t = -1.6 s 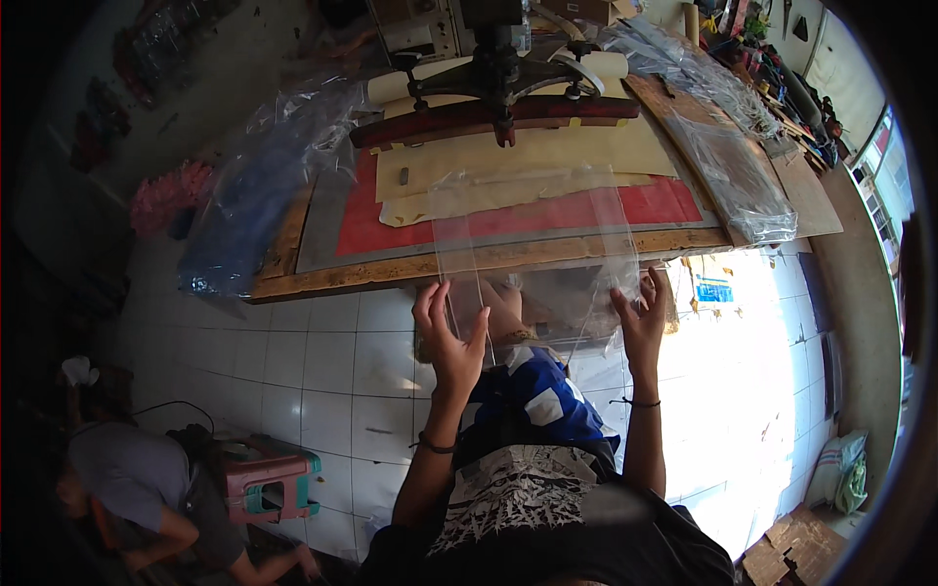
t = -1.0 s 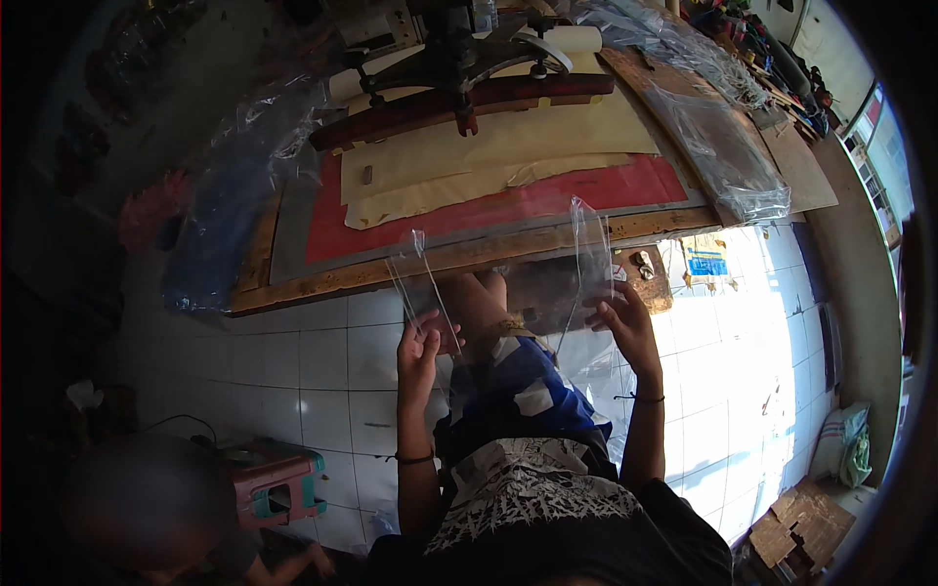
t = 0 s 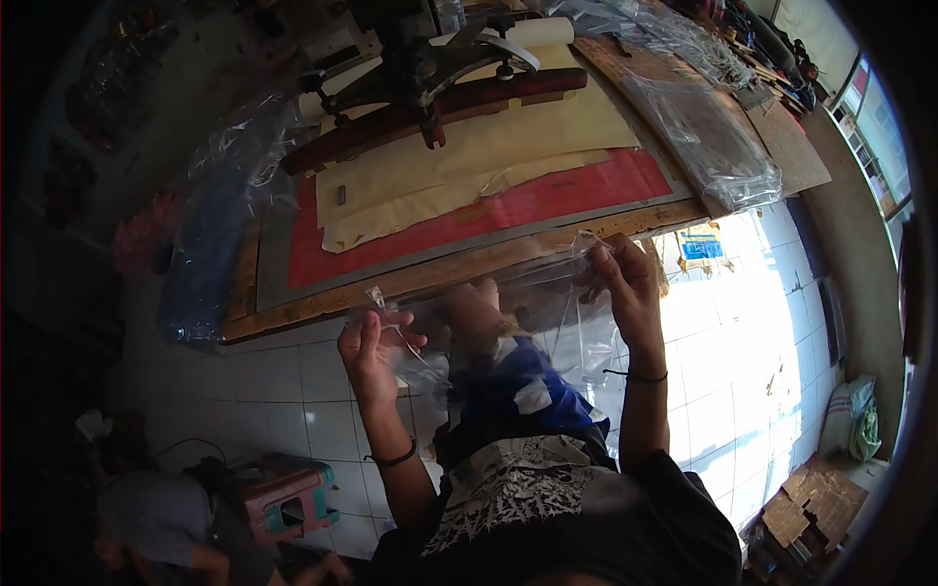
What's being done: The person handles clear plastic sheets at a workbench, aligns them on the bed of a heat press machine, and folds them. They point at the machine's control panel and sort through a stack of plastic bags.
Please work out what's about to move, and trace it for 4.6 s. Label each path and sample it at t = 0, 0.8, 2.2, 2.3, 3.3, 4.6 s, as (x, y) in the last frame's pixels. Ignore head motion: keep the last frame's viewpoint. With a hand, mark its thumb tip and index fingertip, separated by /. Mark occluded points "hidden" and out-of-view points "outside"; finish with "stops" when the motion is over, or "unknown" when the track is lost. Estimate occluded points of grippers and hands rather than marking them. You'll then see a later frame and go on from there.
clear plastic bag: (498, 319) (486, 343) (740, 155) (738, 139) (669, 178) (707, 135)
left hand: (368, 315)/(387, 300) (398, 336)/(392, 329) (667, 105)/(657, 75) (655, 92)/(646, 60) (551, 61)/(546, 59) (694, 172)/(709, 159)
right hand: (600, 247)/(591, 264) (585, 257)/(576, 266) (839, 260)/(837, 241) (848, 242)/(846, 223) (788, 165)/(768, 179) (776, 193)/(772, 167)

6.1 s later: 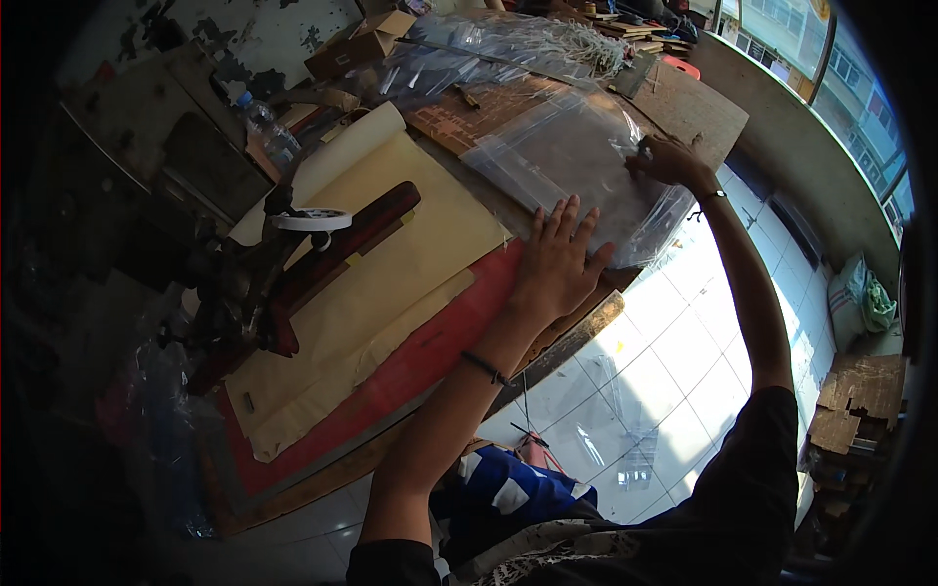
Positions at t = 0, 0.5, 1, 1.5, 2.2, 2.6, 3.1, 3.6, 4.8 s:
clear plastic bag: (583, 173) (581, 178) (584, 179) (582, 169) (671, 221) (535, 384) (460, 465) (461, 463) (451, 509)
left hand: (611, 247)/(590, 204) (598, 232)/(560, 192) (583, 222)/(524, 191) (564, 213)/(516, 181) (533, 229)/(548, 225) (383, 381)/(413, 353) (301, 460)/(333, 436) (305, 468)/(323, 432) (308, 487)/(324, 474)
right hand: (629, 159)/(639, 139) (577, 125)/(584, 103) (582, 125)/(586, 103) (621, 86)/(620, 78) (833, 180)/(811, 155) (742, 276)/(719, 267) (647, 353)/(665, 346) (600, 391)/(564, 343) (569, 400)/(555, 373)

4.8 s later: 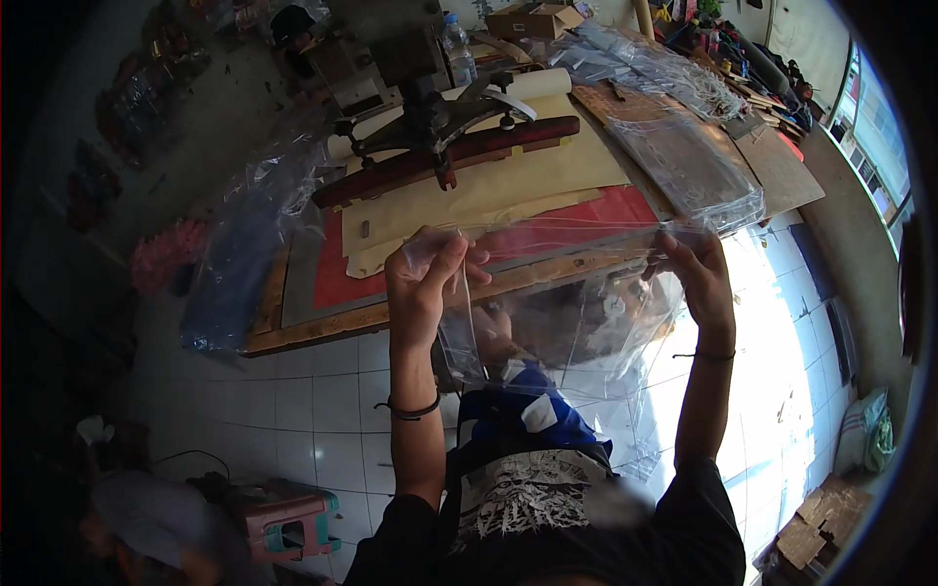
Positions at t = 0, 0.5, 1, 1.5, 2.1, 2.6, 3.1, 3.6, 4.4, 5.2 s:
clear plastic bag: (560, 305) (552, 309) (531, 255) (560, 258) (708, 114) (686, 164) (680, 172) (679, 171) (680, 165) (676, 164)
left hand: (459, 239)/(471, 241) (421, 235)/(441, 249) (376, 210)/(393, 248) (419, 194)/(439, 231) (645, 71)/(609, 56) (674, 205)/(669, 175) unknown
right hand: (668, 235)/(655, 233) (643, 247)/(636, 250) (650, 249)/(624, 239) (661, 346)/(660, 317) (788, 158)/(784, 152) (756, 196)/(769, 177) (724, 177)/(738, 168) (678, 140)/(678, 125) (733, 179)/(742, 171) (562, 338)/(565, 324)

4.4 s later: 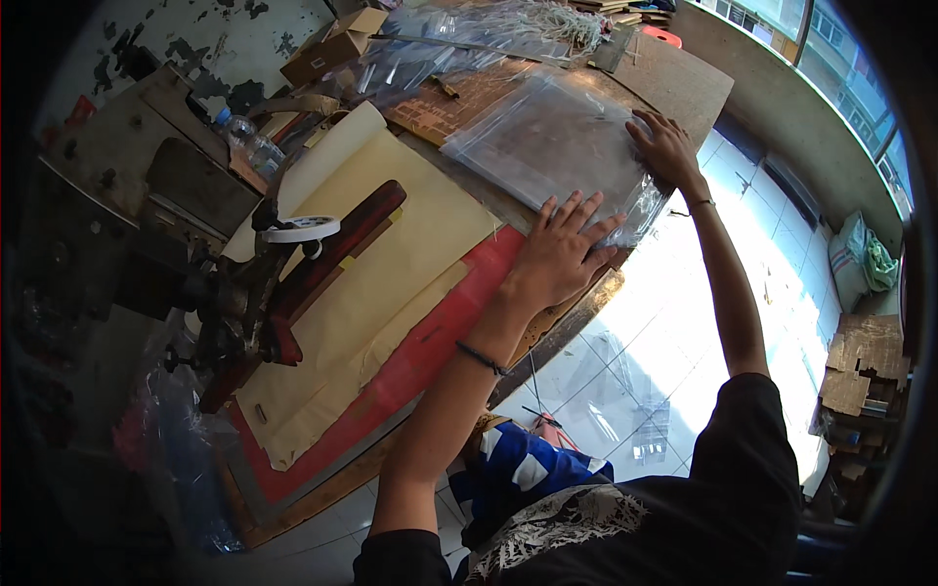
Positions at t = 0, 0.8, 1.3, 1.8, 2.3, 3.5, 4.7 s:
left hand: (614, 254)/(620, 214) (461, 507)/(433, 494) (403, 517)/(398, 515) (294, 518)/(295, 512) (260, 481)/(248, 482) (261, 477)/(246, 473) (258, 479)/(242, 474)
right hand: (632, 128)/(638, 110) (510, 388)/(508, 365) (450, 462)/(441, 422) (462, 372)/(478, 377) (367, 457)/(365, 442) (317, 495)/(332, 481) (327, 509)/(319, 500)

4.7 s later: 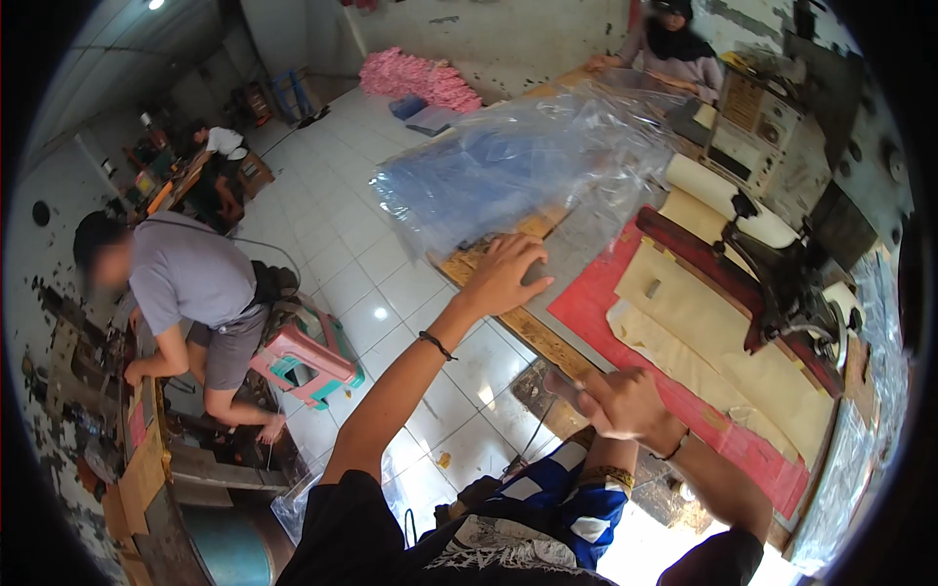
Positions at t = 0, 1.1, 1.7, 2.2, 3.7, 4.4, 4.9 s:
clear plastic bag: hidden hidden hidden (617, 150) (607, 338) (602, 342) (597, 352)
left hand: (546, 280)/(541, 257) (544, 278)/(534, 247) (544, 283)/(539, 260) (601, 173)/(595, 172) (553, 445)/(563, 432) (536, 415)/(477, 360) (531, 413)/(515, 357)
right hand: (584, 397)/(585, 383) (583, 390)/(598, 374) (580, 388)/(593, 370) (586, 362)/(593, 343) (684, 416)/(685, 393) (673, 431)/(679, 414) (640, 466)/(646, 454)

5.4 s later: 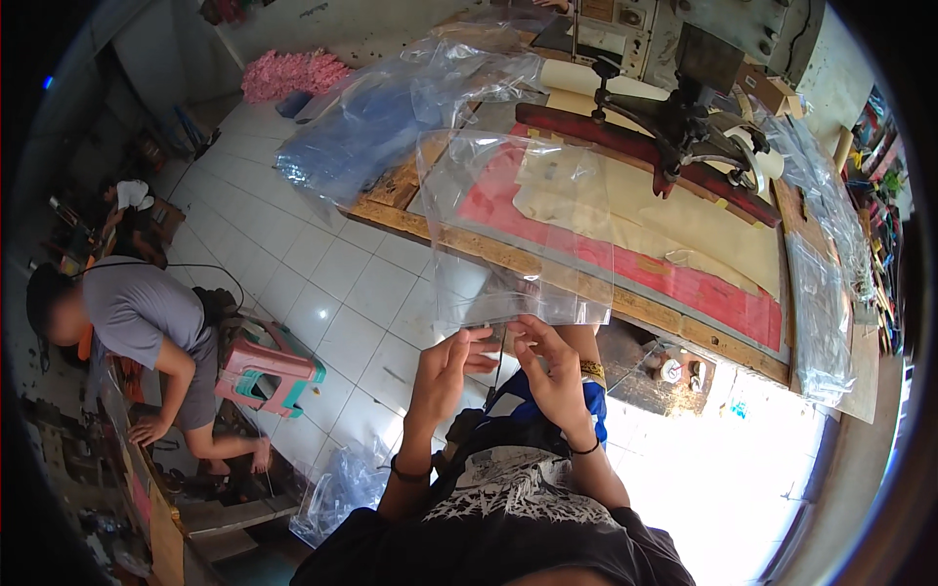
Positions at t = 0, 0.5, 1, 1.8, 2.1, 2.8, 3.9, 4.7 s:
clear plastic bag: (517, 231) (523, 231) (510, 223) (500, 214) (502, 215) (555, 241) (533, 297) (612, 301)
left hand: (464, 329)/(486, 329) (484, 328)/(481, 314) (494, 325)/(499, 294) (481, 228)/(453, 208) (412, 223)/(416, 180) (511, 372)/(483, 294) (551, 292)/(547, 195) (472, 488)/(532, 355)
right hand: (519, 347)/(521, 315) (519, 347)/(539, 305) (534, 329)/(559, 280) (515, 295)/(554, 254) (522, 279)/(555, 239) (562, 287)/(609, 249) (432, 438)/(408, 392) (521, 331)/(565, 273)

